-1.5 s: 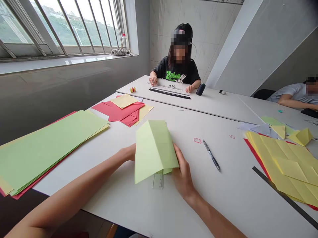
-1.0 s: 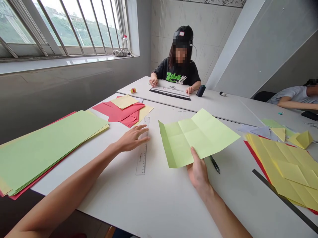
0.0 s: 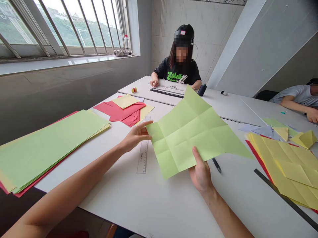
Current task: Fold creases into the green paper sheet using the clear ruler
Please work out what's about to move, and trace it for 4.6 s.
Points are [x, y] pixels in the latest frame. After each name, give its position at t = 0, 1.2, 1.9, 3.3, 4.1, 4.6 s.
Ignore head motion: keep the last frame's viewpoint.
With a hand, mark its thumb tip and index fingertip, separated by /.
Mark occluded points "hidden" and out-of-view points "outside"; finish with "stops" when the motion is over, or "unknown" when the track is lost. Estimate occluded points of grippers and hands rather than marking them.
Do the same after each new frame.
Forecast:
creased green paper sheet: [193, 136] [181, 141] [181, 139] [181, 140] [180, 157] [181, 148]
left hand: [154, 137]/[155, 122] [160, 152]/[167, 145] [171, 187]/[176, 164] [167, 180]/[174, 162] [152, 167]/[153, 173] [165, 154]/[165, 144]
right hand: [195, 147]/[194, 138] [175, 179]/[172, 159] [176, 177]/[177, 156] [193, 187]/[204, 167] [202, 188]/[195, 172] [199, 167]/[202, 155]

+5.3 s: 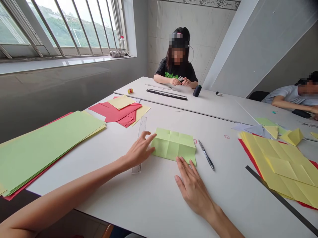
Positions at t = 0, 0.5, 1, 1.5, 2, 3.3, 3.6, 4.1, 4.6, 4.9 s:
creased green paper sheet: [173, 145] [174, 144] [174, 145] [174, 143] [173, 143] [186, 147] [179, 147] [178, 144] stops
left hand: [155, 146]/[158, 136] [169, 180]/[177, 166] [158, 173]/[161, 157] [162, 177]/[167, 162] [151, 153]/[148, 132] [159, 156]/[159, 154] [160, 150]/[158, 132] [164, 157]/[171, 152] [162, 173]/[167, 159] [158, 170]/[163, 157]
right hand: [177, 177]/[177, 158] [177, 177]/[177, 158] [177, 178]/[178, 158] [172, 175]/[176, 157] [195, 167]/[202, 153] unknown

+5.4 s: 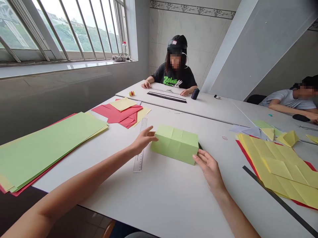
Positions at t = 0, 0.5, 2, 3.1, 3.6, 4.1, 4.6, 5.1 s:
creased green paper sheet: [175, 143] [169, 139] [180, 152] [179, 149] [177, 146] [176, 144] [176, 145] [185, 146]
clear plastic ruler: [141, 145] [141, 145] [141, 145] [141, 145] [137, 138] [139, 138] stops
left hand: [158, 139]/[154, 126] [149, 135]/[153, 121] [150, 147]/[155, 147] [152, 142]/[155, 133] [159, 149]/[166, 143] [169, 171]/[179, 160] [154, 144]/[154, 131] [159, 149]/[160, 137]
right hand: [195, 155]/[195, 149] [191, 172]/[170, 156] [204, 176]/[194, 168] [176, 176]/[174, 158] unknown

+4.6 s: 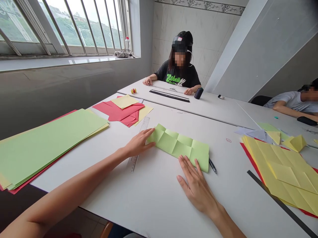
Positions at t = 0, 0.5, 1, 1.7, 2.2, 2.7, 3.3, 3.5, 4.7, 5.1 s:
creased green paper sheet: [178, 146] [188, 148] [180, 155] [182, 152] [183, 151] [183, 151] [182, 151] [183, 151] [183, 151] [178, 147]
left hand: [156, 144]/[156, 130] [160, 150]/[163, 138] [150, 153]/[156, 151] [157, 146]/[158, 137] [159, 145]/[159, 131] [164, 155]/[172, 151] [156, 166]/[163, 157] [152, 158]/[157, 153] [159, 164]/[165, 154] [164, 172]/[173, 159]
right hand: [179, 177]/[179, 158] [207, 164]/[221, 149] [207, 183]/[202, 169] [205, 173]/[206, 161] [191, 175]/[190, 158] [178, 180]/[181, 159] unknown

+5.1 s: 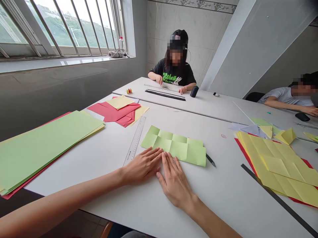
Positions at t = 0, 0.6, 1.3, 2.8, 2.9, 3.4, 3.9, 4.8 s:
creased green paper sheet: [174, 145] [173, 145] [170, 151] [170, 162] [174, 158] [176, 151] stops
left hand: [161, 170]/[169, 157] [157, 162]/[164, 147] [139, 143]/[135, 149] [144, 154]/[152, 149] [146, 151]/[150, 148] [149, 144]/[148, 132] [150, 144]/[152, 141] [161, 178]/[169, 162]
right hand: [158, 174]/[162, 154] [196, 179]/[207, 162] [200, 179]/[194, 166] [197, 180]/[192, 169] [198, 175]/[195, 167] [198, 165]/[210, 153] [183, 175]/[182, 158] [173, 181]/[176, 159]

